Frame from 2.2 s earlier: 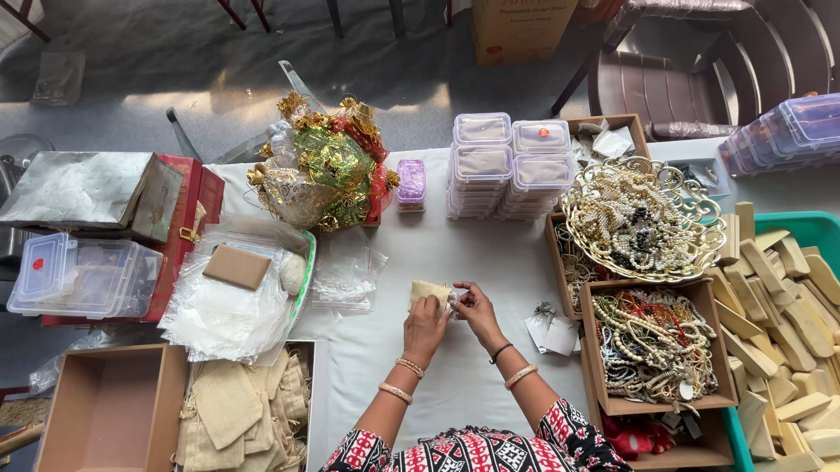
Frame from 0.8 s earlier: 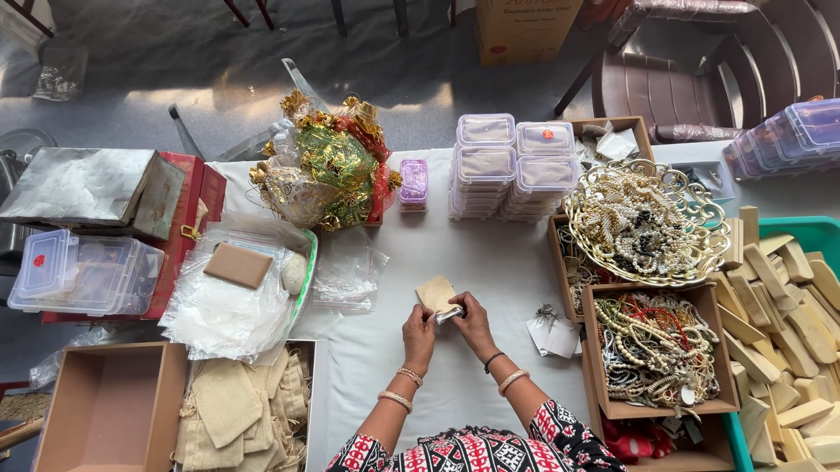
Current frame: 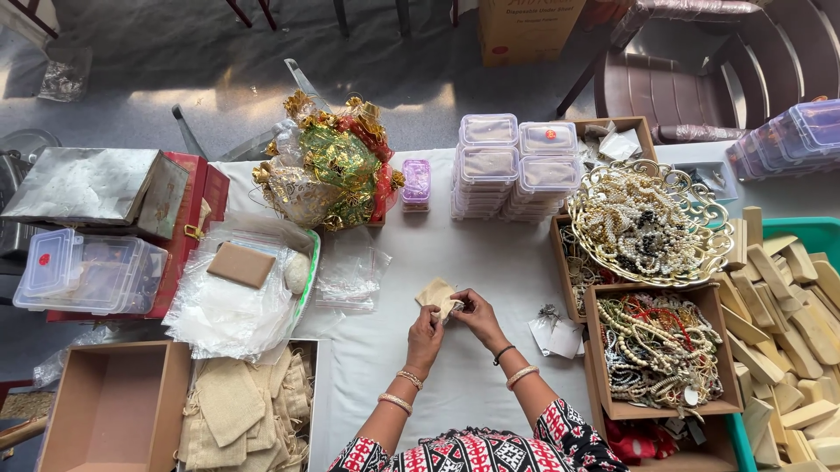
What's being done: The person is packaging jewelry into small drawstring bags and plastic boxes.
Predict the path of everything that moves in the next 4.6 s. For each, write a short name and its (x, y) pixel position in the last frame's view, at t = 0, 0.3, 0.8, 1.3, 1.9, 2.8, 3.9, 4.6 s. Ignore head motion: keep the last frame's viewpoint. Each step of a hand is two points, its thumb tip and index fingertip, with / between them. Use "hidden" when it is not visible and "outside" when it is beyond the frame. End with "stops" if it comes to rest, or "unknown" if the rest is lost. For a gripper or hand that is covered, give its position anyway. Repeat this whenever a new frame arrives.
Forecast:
small burlap drawstring pouch: (437, 298) (436, 293) (439, 297) (425, 313) (436, 306) (436, 311) (438, 319) (438, 322)
left hand: (440, 322)/(437, 310) (444, 318)/(441, 317) (452, 322)/(448, 322) (450, 325)/(447, 322) (423, 300)/(421, 298) (423, 295)/(415, 290) (330, 401)/(320, 389) outside
right hand: (451, 311)/(452, 299) (452, 310)/(450, 299) (457, 306)/(460, 303) (447, 303)/(448, 287) (445, 303)/(448, 289) (452, 294)/(454, 287) (443, 311)/(449, 299) (444, 314)/(451, 302)

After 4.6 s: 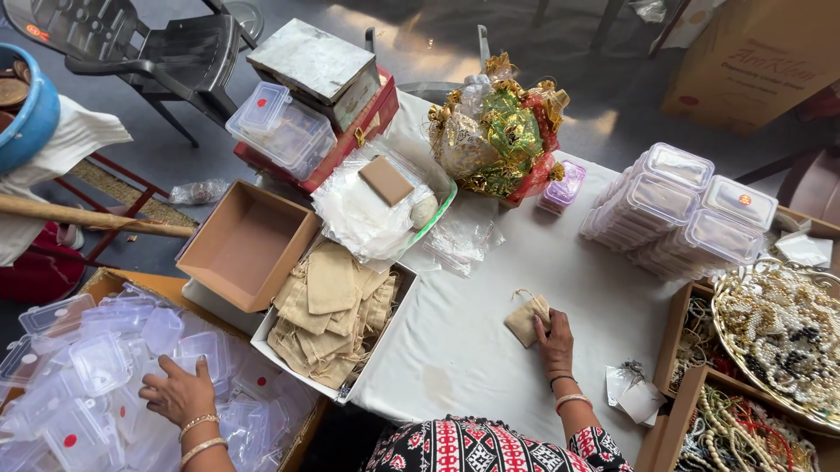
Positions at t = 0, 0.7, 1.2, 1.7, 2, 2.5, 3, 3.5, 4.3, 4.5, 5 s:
small burlap drawstring pouch: (526, 320) (530, 322) (552, 327) (578, 333) (578, 333) (578, 333) (578, 333) (578, 333) (560, 331) (560, 299) (533, 289)
clear plastic box with red sticker: hidden hidden (430, 282) (539, 316) (535, 300) (536, 295) (534, 295) (532, 293) (526, 287) (527, 290) (521, 284)
left hand: (204, 360)/(168, 368) (189, 367)/(176, 369) (435, 306)/(426, 257) (514, 312)/(555, 307) (528, 319)/(524, 292) (533, 321)/(537, 288) (526, 323)/(537, 290) (524, 306)/(531, 285) (518, 312)/(516, 272) (517, 314)/(522, 269) (513, 313)/(519, 276)
right hand: (536, 316)/(547, 310) (538, 318)/(550, 312) (561, 325)/(571, 324) (544, 318)/(551, 300) (539, 316)/(556, 305) (529, 326)/(544, 308) (532, 323)/(538, 306) (532, 322)/(532, 307) (566, 331)/(587, 317) (563, 311)/(567, 296) (543, 288)/(536, 282)

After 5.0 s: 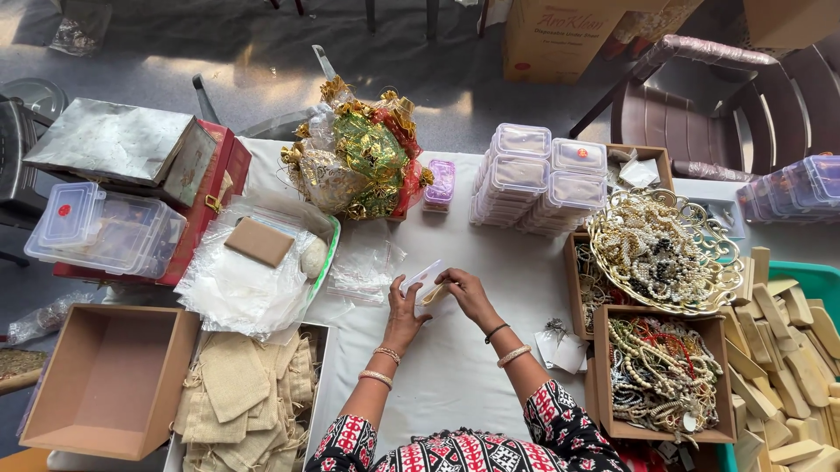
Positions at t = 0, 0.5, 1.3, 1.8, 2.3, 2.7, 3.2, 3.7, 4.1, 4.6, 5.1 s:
small burlap drawstring pouch: (436, 292) (435, 298) (441, 297) (438, 305) (439, 309) (446, 307) hidden hidden hidden hidden hidden
clear plastic box with red sticker: (427, 290) (431, 292) (439, 295) (438, 298) (439, 302) (442, 302) (438, 306) (433, 309) (434, 308) (438, 313) (438, 316)
left hand: (430, 319)/(421, 283) (428, 308)/(419, 287) (416, 309)/(429, 288) (422, 315)/(429, 299) (427, 321)/(429, 306) (430, 331)/(428, 309) (423, 340)/(424, 324) (417, 331)/(410, 320) (431, 331)/(420, 300) (432, 335)/(429, 299) (427, 334)/(430, 302)
right hand: (445, 287)/(437, 284) (452, 286)/(451, 281) (456, 299)/(462, 293) (450, 311)/(440, 290) (451, 303)/(442, 293) (467, 296)/(462, 291) (455, 300)/(459, 292) (450, 306)/(455, 290) (453, 306)/(461, 288) (455, 312)/(462, 292) (452, 329)/(449, 304)

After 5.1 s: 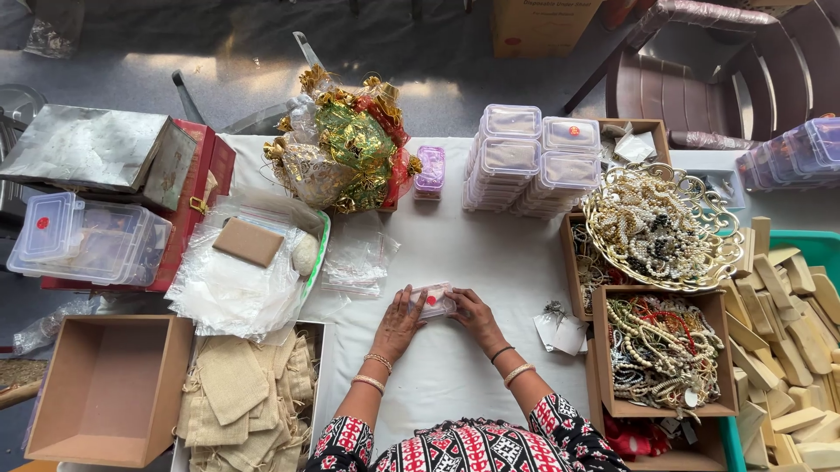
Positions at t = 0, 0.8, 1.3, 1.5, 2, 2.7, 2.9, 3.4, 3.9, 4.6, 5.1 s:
clear plastic box with red sticker: (433, 303) (433, 298) (521, 204) (579, 137) (576, 124) stops
white card with dark drop earrings: hidden hidden hidden hidden hidden hidden hidden hidden hidden (540, 339) (475, 323)
white card with looped dangling earrings: (549, 326) (549, 326) (549, 326) (549, 326) (549, 326) (549, 326) (549, 326) (545, 315) (551, 322) (525, 324) (536, 328)
white card with stud earrings: hidden hidden hidden hidden hidden hidden hidden hidden hidden (558, 335) (586, 344)
left hand: (425, 322)/(425, 289) (428, 319)/(428, 288) (421, 331)/(413, 299) (420, 329)/(414, 300) (419, 330)/(414, 302) (416, 331)/(413, 304) (415, 330)/(413, 304) (412, 327)/(410, 303) (411, 329)/(409, 305) (450, 334)/(451, 325) (475, 328)/(479, 309)
right hand: (449, 315)/(444, 291) (448, 312)/(448, 290) (543, 220)/(549, 204) (601, 155)/(609, 138) (595, 134)/(602, 121) (669, 224)/(669, 216) (696, 271)/(694, 262) (559, 336)/(556, 303) (580, 325)/(573, 304) (557, 327)/(562, 308) (502, 324)/(503, 312)

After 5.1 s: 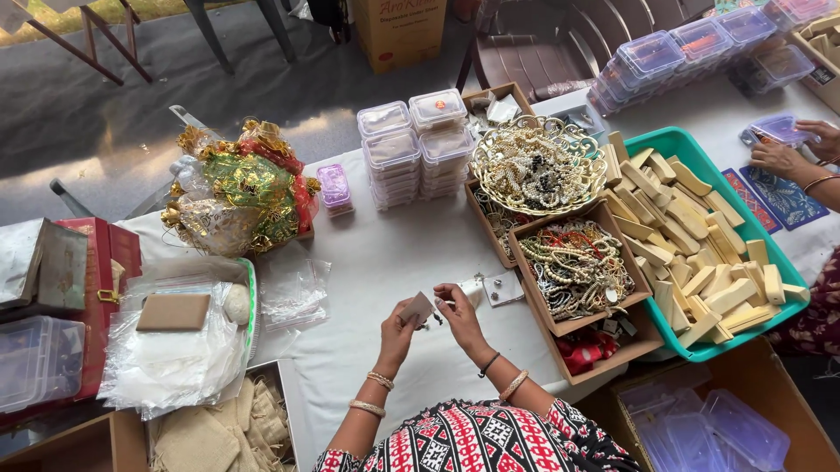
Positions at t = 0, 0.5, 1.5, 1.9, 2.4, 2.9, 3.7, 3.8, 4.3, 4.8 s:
white card with dark drop earrings: (417, 309) (404, 296) (399, 294) (404, 303) (399, 310) (394, 312) (414, 321) stops
white card with looped dangling earrings: (471, 294) (471, 294) (471, 294) (471, 294) (471, 294) (461, 284) (463, 248) (463, 248) (441, 255) (423, 275)
left hand: (419, 313)/(416, 296) (400, 297)/(404, 289) (396, 298)/(397, 291) (400, 307)/(402, 302) (394, 312)/(396, 308) (390, 313)/(392, 309) (407, 328)/(412, 313) (408, 329)/(412, 315) (415, 321)/(414, 308) (413, 284)/(413, 286)
right hand: (436, 299)/(435, 289) (435, 302)/(425, 293) (421, 309)/(418, 306) (423, 314)/(422, 314) (487, 281)/(479, 271) (487, 275)/(488, 268) (478, 255)/(476, 241) (477, 250)/(470, 232) (446, 257)/(445, 257) (434, 267)/(425, 271)

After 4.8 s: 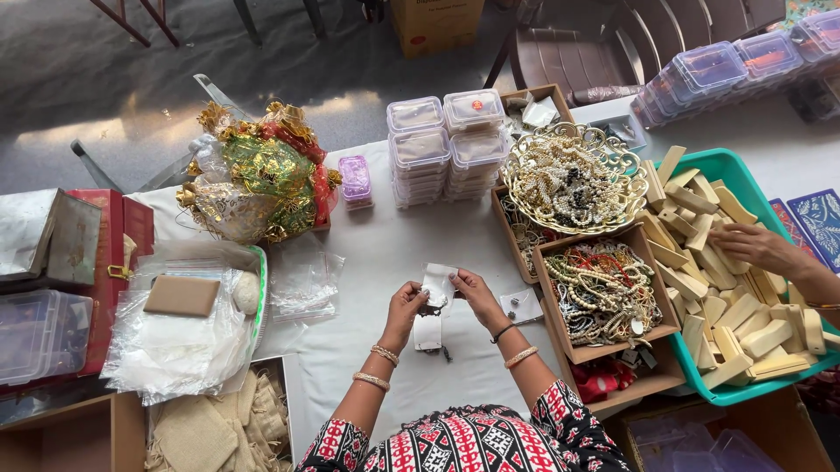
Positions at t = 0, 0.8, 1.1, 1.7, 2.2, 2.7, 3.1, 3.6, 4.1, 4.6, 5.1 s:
white card with looped dangling earrings: (438, 283) (423, 281) (421, 288) (419, 294) (422, 296) (425, 303) (429, 299) (450, 281) (438, 282) (429, 284) (427, 283)
small clear plastic sleeve: (437, 286) (423, 277) (420, 276) (416, 294) (419, 298) (417, 304) (416, 299) (410, 321) hidden hidden hidden
left hand: (427, 290)/(427, 292) (410, 291)/(405, 282) (414, 297)/(407, 280) (409, 289)/(409, 285) (406, 288)/(411, 293) (400, 291)/(402, 302) (400, 287)/(398, 299) (392, 311)/(386, 305) (424, 297)/(424, 296) (424, 302)/(428, 287) (421, 299)/(422, 275)
right hand: (451, 274)/(440, 277) (442, 293)/(447, 266) (437, 301)/(438, 282) (441, 292)/(441, 280) (438, 295)/(439, 284) (442, 300)/(443, 286) (444, 298)/(446, 279) (465, 291)/(466, 275) (444, 295)/(443, 282) (441, 293)/(440, 293) (433, 297)/(431, 278)

